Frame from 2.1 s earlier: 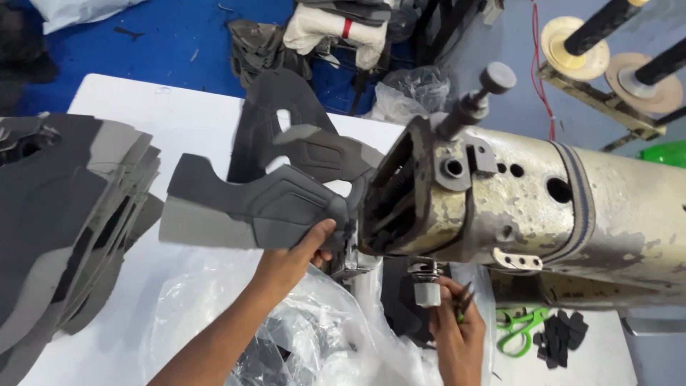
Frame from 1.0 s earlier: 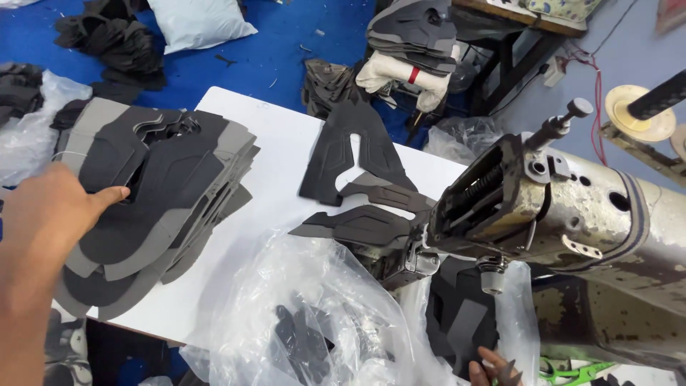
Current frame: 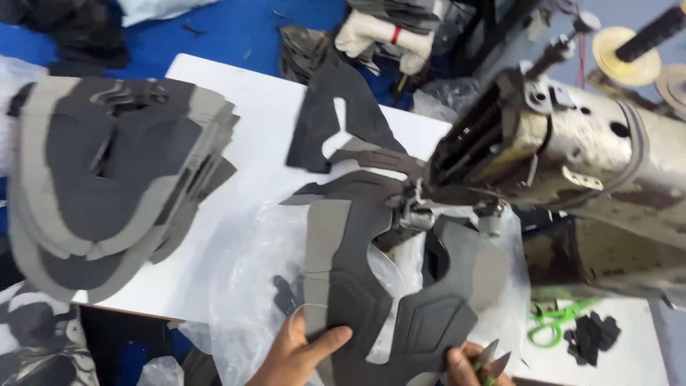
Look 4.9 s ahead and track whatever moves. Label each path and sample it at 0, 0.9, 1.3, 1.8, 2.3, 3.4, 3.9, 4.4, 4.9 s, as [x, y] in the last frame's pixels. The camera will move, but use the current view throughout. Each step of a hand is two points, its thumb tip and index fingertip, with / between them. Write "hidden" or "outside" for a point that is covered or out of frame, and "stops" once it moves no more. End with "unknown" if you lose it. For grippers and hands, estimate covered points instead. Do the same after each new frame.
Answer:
black and grey shoe upper: [391, 300] [372, 305] [370, 303] [371, 302] [372, 300] [372, 297] [382, 303] [387, 302] [390, 303]
green thread snips: hidden [385, 354] [380, 350] [417, 330] [404, 339] [400, 343] [451, 350] [455, 353] [460, 356]
left hand: [342, 328]/[343, 305] [304, 292]/[338, 316] [315, 299]/[331, 318] [339, 327]/[341, 299] [342, 319]/[343, 296] [357, 337]/[354, 327] [360, 328]/[360, 310] [360, 324]/[354, 312] [363, 328]/[362, 318]

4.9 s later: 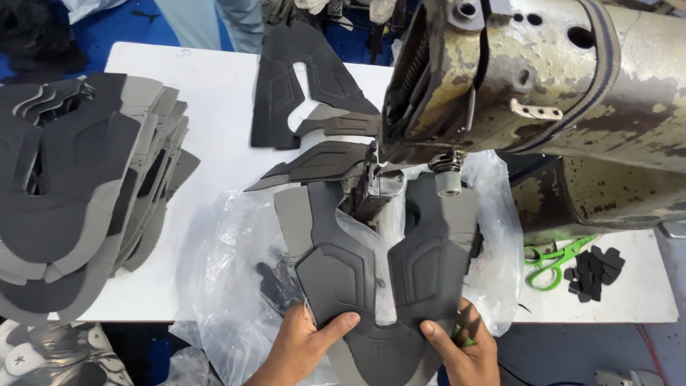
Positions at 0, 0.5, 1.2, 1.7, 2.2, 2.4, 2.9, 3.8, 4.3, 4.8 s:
black and grey shoe upper: [381, 289] [365, 288] [386, 288] [388, 269] [393, 245] [392, 230] [386, 213] [377, 205] [355, 195] [350, 188]
green thread snips: [463, 332] [407, 322] [432, 336] [438, 329] [440, 306] [440, 287] [439, 249] [428, 208] [417, 212] [430, 219]
left hand: [355, 319]/[354, 308] [359, 326]/[360, 306] [353, 289]/[349, 290] [358, 253]/[349, 264] [363, 226]/[355, 240] [363, 211]/[364, 216] [366, 192]/[355, 205] [357, 189]/[341, 195] [360, 167]/[380, 158] [357, 198]/[357, 148]
right hand: [429, 321]/[440, 293] [385, 327]/[392, 301] [398, 338]/[416, 310] [401, 329]/[423, 294] [401, 300]/[433, 255] [400, 287]/[430, 238] [398, 252]/[428, 206] [392, 214]/[406, 207] [375, 211]/[392, 220] [404, 202]/[410, 197]

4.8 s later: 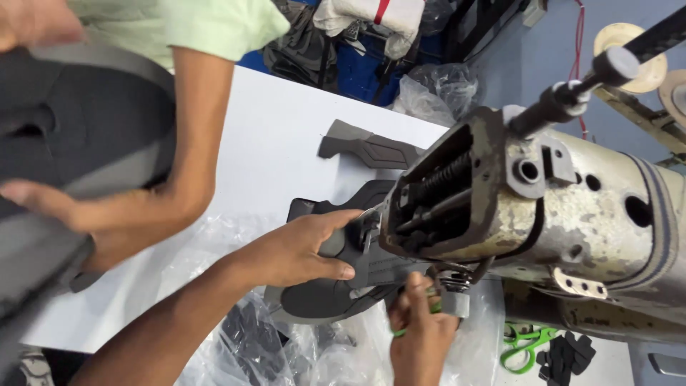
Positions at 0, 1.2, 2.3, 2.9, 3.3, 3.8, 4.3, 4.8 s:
black and grey shoe upper: [348, 257] [357, 249] [374, 235] [350, 234] [356, 233] [321, 225] [320, 226] [302, 235]
green thread snips: [427, 303] [400, 313] hidden hidden hidden hidden hidden hidden
left hand: [355, 274]/[363, 211] [362, 243]/[384, 203] [359, 254]/[356, 214] [353, 248]/[345, 218] [348, 225]/[353, 217] [340, 244]/[342, 241] [347, 235]/[347, 230] [250, 220]/[212, 206]
right hand: [402, 278]/[409, 272] [383, 301]/[366, 313] [420, 280]/[427, 282] [426, 262]/[421, 256] [438, 272]/[441, 262] [424, 271]/[432, 279] [440, 265]/[441, 261] [465, 328]/[436, 318]

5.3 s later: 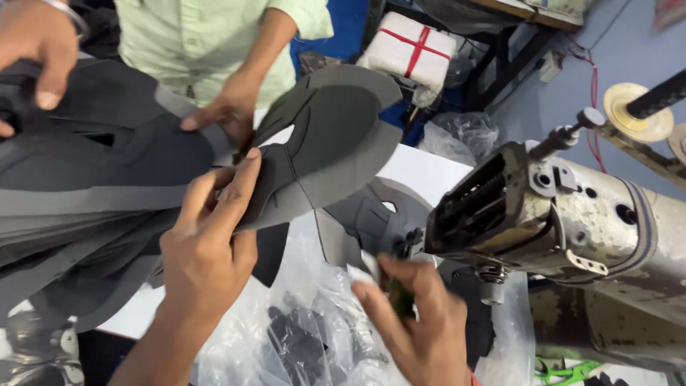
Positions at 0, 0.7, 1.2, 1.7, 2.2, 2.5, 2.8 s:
black and grey shoe upper: [316, 145] [318, 135] [392, 167] hidden hidden hidden hidden
black and grey shoe upper: [370, 220] [370, 220] [370, 220] [388, 215] [366, 236] stops
green thread snips: [390, 287] [337, 241] [443, 367] [457, 374] hidden hidden hidden
clear plastic bag of dark pieces: [295, 327] [295, 327] [295, 327] [295, 327] [299, 344] [300, 346] [299, 350]
left hand: [241, 213]/[249, 153] [233, 195]/[253, 141] [359, 306]/[351, 310] [353, 224]/[359, 245] [303, 380]/[302, 352] outside/[263, 384] [263, 341]/[268, 314]
right hand: [359, 291]/[386, 270] [314, 239]/[340, 242] [424, 357]/[419, 350] [437, 360]/[437, 356] [329, 360]/[329, 335] [362, 343]/[363, 322] [289, 376]/[302, 349]

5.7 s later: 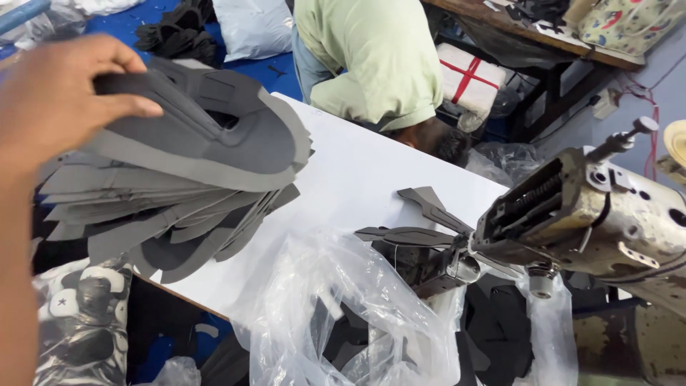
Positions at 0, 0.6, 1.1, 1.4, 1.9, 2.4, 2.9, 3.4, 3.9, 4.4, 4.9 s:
black and grey shoe upper: [198, 123] [393, 338] [420, 359] [394, 343] [395, 346] [403, 346] [387, 344] [382, 343] [386, 341] [385, 340] [381, 347]
dark Y-shaped overlay piece: hidden hidden hidden outside [425, 336] [402, 297] [381, 292] [383, 294] [386, 295] [383, 293] [373, 293]
green thread snips: hidden hidden outside outside [482, 380] [446, 350] [458, 362] [453, 362] [455, 357] [453, 356] [485, 374]
left hand: [156, 118]/[129, 77] outside [379, 339]/[390, 325] [389, 331]/[394, 324] [377, 325]/[384, 311] [383, 341]/[397, 309] [381, 309]/[385, 302] [381, 302]/[379, 305] [377, 299]/[380, 303] [381, 305]/[388, 311] [392, 326]/[388, 314]

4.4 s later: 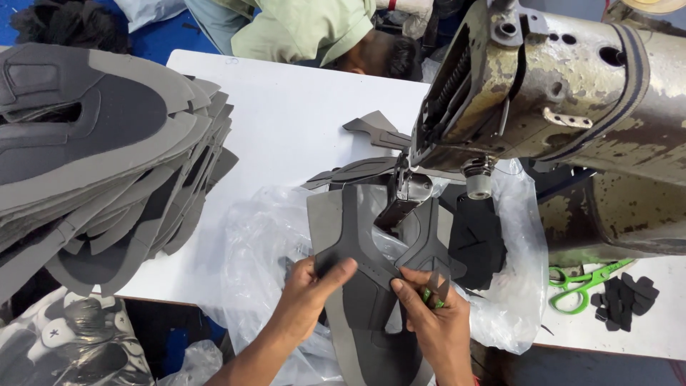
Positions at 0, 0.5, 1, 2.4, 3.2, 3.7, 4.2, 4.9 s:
dark Y-shaped overlay piece: [349, 249] [339, 252] [338, 249] [341, 251] [341, 254] [363, 258] [362, 254] [353, 248]
green thread snips: [434, 289] [471, 297] [472, 300] [470, 298] [428, 287] [440, 293] [435, 286] [424, 280]
left hand: [346, 262]/[358, 265] [364, 279]/[360, 267] [364, 277]/[360, 263] [368, 280]/[362, 266] [367, 282]/[361, 269] [377, 286]/[377, 275] [374, 276]/[373, 270] [361, 264]/[361, 259]
right hand: [397, 286]/[400, 271] [437, 284]/[439, 274] [442, 297]/[451, 281] [449, 289]/[441, 275] [392, 291]/[393, 276] [399, 296]/[401, 274] [399, 287]/[398, 272] [389, 279]/[390, 266]

